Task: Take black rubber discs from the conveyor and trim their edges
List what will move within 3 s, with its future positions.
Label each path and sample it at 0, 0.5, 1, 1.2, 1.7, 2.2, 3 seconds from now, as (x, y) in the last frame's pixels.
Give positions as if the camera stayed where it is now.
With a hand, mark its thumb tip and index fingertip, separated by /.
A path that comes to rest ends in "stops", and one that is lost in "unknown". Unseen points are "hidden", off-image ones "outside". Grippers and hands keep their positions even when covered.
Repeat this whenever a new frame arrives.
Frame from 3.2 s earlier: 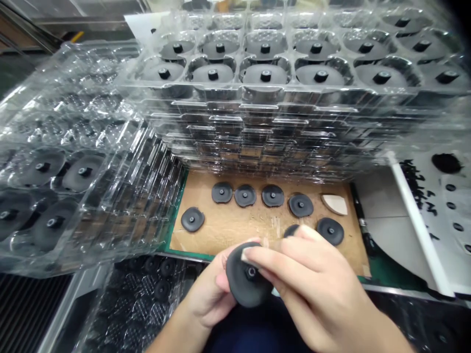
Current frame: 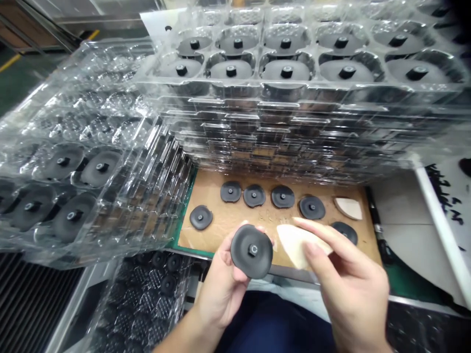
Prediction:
black rubber disc: (252, 251) (238, 253) (236, 278) (239, 272) (249, 261) (248, 289) (242, 265)
white wedge-shaped sponge: (298, 245) (253, 282) (247, 264) (236, 246) (271, 273) (262, 248) (256, 229)
left hand: (243, 278)/(246, 226) (250, 277)/(231, 225) (243, 290)/(238, 229) (253, 281)/(253, 238) (248, 283)/(250, 230) (242, 269)/(257, 251) (228, 282)/(230, 227)
right hand: (291, 246)/(283, 228) (257, 272)/(239, 256) (271, 277)/(251, 247) (252, 263)/(232, 241) (278, 275)/(259, 254) (244, 263)/(221, 273) (280, 258)/(270, 260)

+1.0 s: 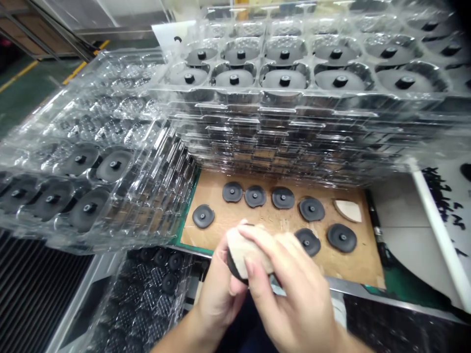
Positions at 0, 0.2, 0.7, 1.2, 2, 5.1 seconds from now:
black rubber disc: (237, 267) (240, 262) (249, 251) (248, 277) (243, 257) (322, 311)
white wedge-shaped sponge: (247, 252) (237, 237) (270, 263) (263, 243) (257, 227) (257, 227)
left hand: (243, 276)/(240, 224) (252, 269)/(254, 233) (248, 269)/(251, 225) (242, 259)/(258, 245) (230, 271)/(232, 222) (328, 352)/(334, 293)
right hand: (268, 264)/(251, 237) (251, 251)/(234, 232) (276, 265)/(259, 246) (244, 251)/(223, 260) (280, 255)/(270, 257) (332, 335)/(308, 256)

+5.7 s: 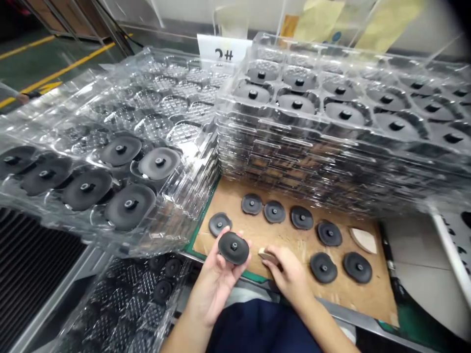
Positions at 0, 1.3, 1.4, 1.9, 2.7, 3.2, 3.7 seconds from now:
black rubber disc: (233, 248) (293, 269) (296, 270) (287, 260) (265, 242) (261, 245) (308, 271)
white wedge-shaped sponge: (266, 255) (321, 272) (321, 277) (322, 248) (275, 249) (273, 264) (333, 301)
left hand: (221, 252)/(227, 231) (298, 295)/(280, 240) (299, 294)/(282, 238) (293, 276)/(274, 231) (260, 247)/(254, 222) (256, 246)/(243, 220) (318, 284)/(307, 258)
right hand: (266, 259)/(263, 255) (328, 292)/(312, 273) (331, 294)/(318, 269) (321, 254)/(308, 244) (274, 252)/(270, 240) (272, 263)/(264, 257) (333, 293)/(312, 282)

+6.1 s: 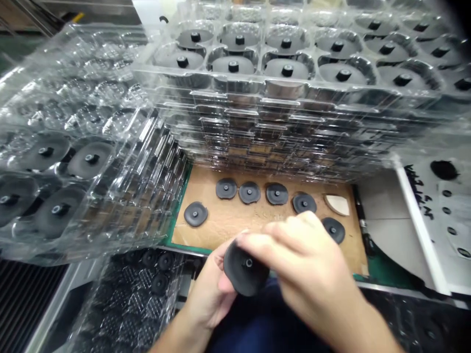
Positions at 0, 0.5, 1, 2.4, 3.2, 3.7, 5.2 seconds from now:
black rubber disc: hidden hidden hidden (235, 266) (254, 278) (243, 287) (246, 268)
white wedge-shaped sponge: (241, 237) (251, 236) hidden hidden (262, 256) hidden (249, 239)
right hand: (253, 256)/(229, 262) (255, 252)/(228, 257) (240, 233)/(220, 237) (248, 245)/(224, 248) (272, 252)/(242, 255) (256, 269)/(224, 268) (254, 243)/(231, 248)

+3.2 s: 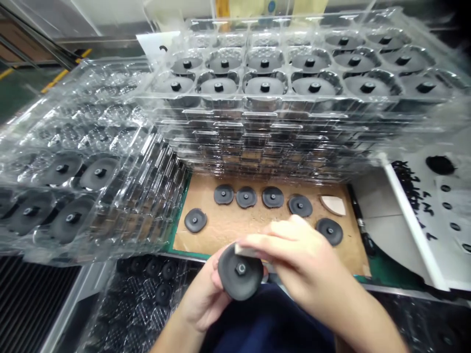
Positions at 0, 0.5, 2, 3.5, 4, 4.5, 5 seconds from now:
black rubber disc: (241, 272) (231, 280) (233, 263) (230, 264) (225, 244) (223, 252) (220, 256)
white wedge-shaped sponge: (248, 251) hidden (236, 236) hidden (260, 232) (217, 265) (220, 253)
left hand: (235, 271)/(252, 253) (231, 263)/(243, 232) (233, 267)/(246, 242) (216, 262)/(237, 244) (218, 254)/(224, 222) (226, 254)/(228, 227) (211, 262)/(230, 228)
right hand: (256, 247)/(230, 251) (236, 259)/(210, 260) (239, 238)/(220, 244) (232, 246)/(211, 244) (259, 234)/(247, 218) (231, 272)/(209, 267) (234, 223)/(212, 225)

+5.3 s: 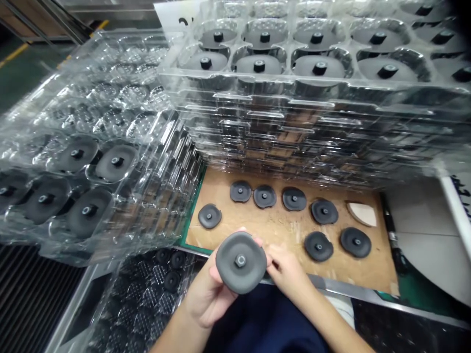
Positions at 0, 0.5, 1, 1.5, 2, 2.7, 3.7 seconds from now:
black rubber disc: (241, 262) (252, 278) (251, 260) (243, 246) (245, 266) (255, 281) (378, 346)
white wedge-shaped sponge: (259, 264) (261, 252) (271, 241) (279, 233) (241, 299) (270, 237) (270, 237)
left hand: (232, 271)/(244, 232) (259, 268)/(262, 259) (245, 264)/(245, 235) (239, 259)/(237, 220) (242, 280)/(246, 233) (242, 306)/(237, 229) outside/(347, 252)
right hand: (265, 247)/(256, 248) (260, 253)/(237, 259) (267, 241)/(241, 239) (274, 240)/(263, 226) (266, 298)/(239, 281) (286, 254)/(278, 231) outside/(375, 325)

